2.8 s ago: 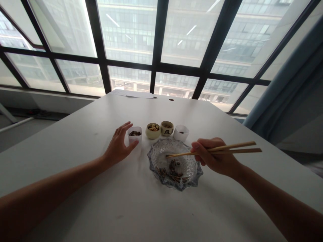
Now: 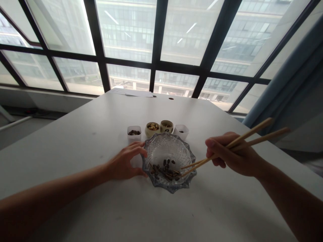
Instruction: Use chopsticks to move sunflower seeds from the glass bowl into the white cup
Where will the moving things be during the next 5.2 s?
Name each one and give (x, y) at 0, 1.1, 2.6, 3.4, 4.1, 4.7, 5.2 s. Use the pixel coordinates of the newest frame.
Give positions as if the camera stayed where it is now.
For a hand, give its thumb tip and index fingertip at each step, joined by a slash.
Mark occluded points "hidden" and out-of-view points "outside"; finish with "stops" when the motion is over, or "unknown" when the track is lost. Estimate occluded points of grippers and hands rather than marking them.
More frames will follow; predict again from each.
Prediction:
pair of wooden chopsticks: (231, 148) (207, 163) (232, 135) (229, 142) (208, 159) (219, 162) (238, 154)
right hand: (205, 142)/(209, 161) (185, 157)/(186, 168) (222, 120)/(213, 130) (209, 131)/(205, 145) (187, 155)/(193, 166) (194, 154)/(199, 170) (205, 148)/(212, 165)

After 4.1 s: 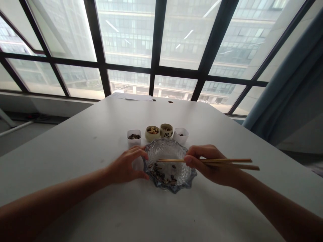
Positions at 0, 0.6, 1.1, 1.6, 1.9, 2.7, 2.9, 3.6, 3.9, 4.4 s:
pair of wooden chopsticks: (207, 162) (218, 165) (236, 156) (231, 161) (233, 150) (216, 139) (226, 138) (219, 154) (220, 154) (224, 156)
left hand: (150, 179)/(147, 160) (148, 179)/(147, 162) (148, 179)/(147, 161) (149, 178)/(147, 161) (148, 176)/(145, 149) (136, 146)/(133, 136) (136, 147)/(135, 133) (137, 149)/(138, 134) stops
right hand: (186, 158)/(193, 169) (193, 157)/(199, 173) (204, 151)/(211, 167) (198, 162)/(211, 176) (210, 145)/(210, 159) (203, 131)/(203, 138) (211, 126)/(207, 135) (197, 156)/(202, 168) stops

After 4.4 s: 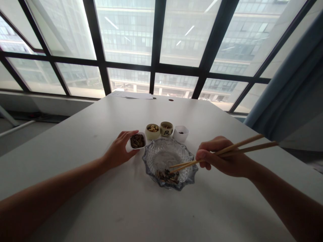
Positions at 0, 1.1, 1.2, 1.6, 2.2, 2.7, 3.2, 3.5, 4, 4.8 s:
pair of wooden chopsticks: (223, 153) (215, 143) (212, 145) (206, 144) (205, 143) (229, 133) (221, 134) (227, 137) (205, 152) (204, 157)
right hand: (196, 154)/(202, 167) (199, 134)/(198, 149) (197, 136)/(197, 151) (194, 132)/(195, 147) (193, 132)/(195, 146) (216, 121)/(210, 129) (206, 125)/(204, 132) (214, 125)/(206, 134) (187, 149)/(188, 158) (187, 151)/(191, 163)

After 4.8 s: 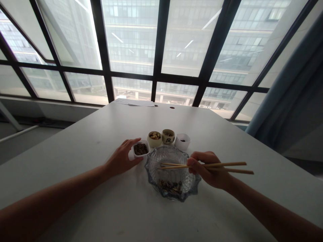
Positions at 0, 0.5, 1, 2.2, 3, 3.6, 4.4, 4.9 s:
pair of wooden chopsticks: (206, 167) (208, 165) (213, 167) (221, 152) (216, 157) (216, 158) (212, 163) (213, 163)
right hand: (189, 159)/(194, 172) (190, 158)/(193, 171) (194, 159)/(198, 174) (206, 142)/(203, 152) (200, 147)/(199, 157) (199, 148)/(199, 158) (196, 153)/(197, 162) (198, 152)/(198, 162)

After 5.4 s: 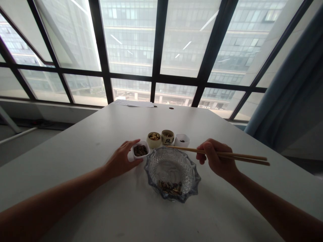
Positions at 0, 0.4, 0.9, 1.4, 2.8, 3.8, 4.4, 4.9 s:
pair of wooden chopsticks: (217, 154) (217, 153) (213, 157) (205, 168) (220, 142) (223, 157) (229, 175) (228, 175)
right hand: (203, 144)/(200, 154) (203, 143)/(200, 152) (203, 148)/(200, 162) (188, 165)/(192, 176) (206, 132)/(204, 141) (205, 147)/(206, 163) (196, 177)/(210, 188) (194, 177)/(209, 189)

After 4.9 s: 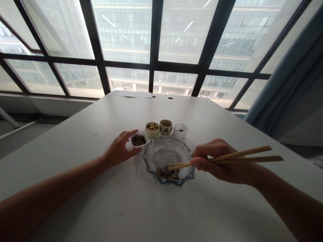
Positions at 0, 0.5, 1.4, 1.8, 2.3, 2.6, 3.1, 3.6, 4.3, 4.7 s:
pair of wooden chopsticks: (224, 159) (220, 159) (213, 131) (223, 133) (229, 134) (214, 153) (210, 137) (174, 128) (229, 149) (232, 159)
white square cup of sunflower seeds: (138, 141) (138, 141) (138, 141) (134, 135) (134, 134) (134, 134) (134, 133) (135, 134) (132, 133) (137, 129)
left hand: (139, 147)/(138, 131) (139, 147)/(138, 131) (139, 147)/(138, 131) (138, 142)/(132, 126) (137, 141)/(130, 126) (138, 142)/(132, 130) (138, 140)/(132, 129) (139, 144)/(133, 130) (135, 137)/(126, 125) (149, 131)/(145, 118)
right hand: (190, 163)/(205, 174) (190, 160)/(201, 171) (214, 117)/(204, 134) (204, 126)/(206, 134) (206, 126)/(203, 140) (191, 151)/(197, 166) (200, 127)/(196, 142) (168, 118)/(166, 129) (203, 143)/(205, 161) (203, 157)/(218, 172)

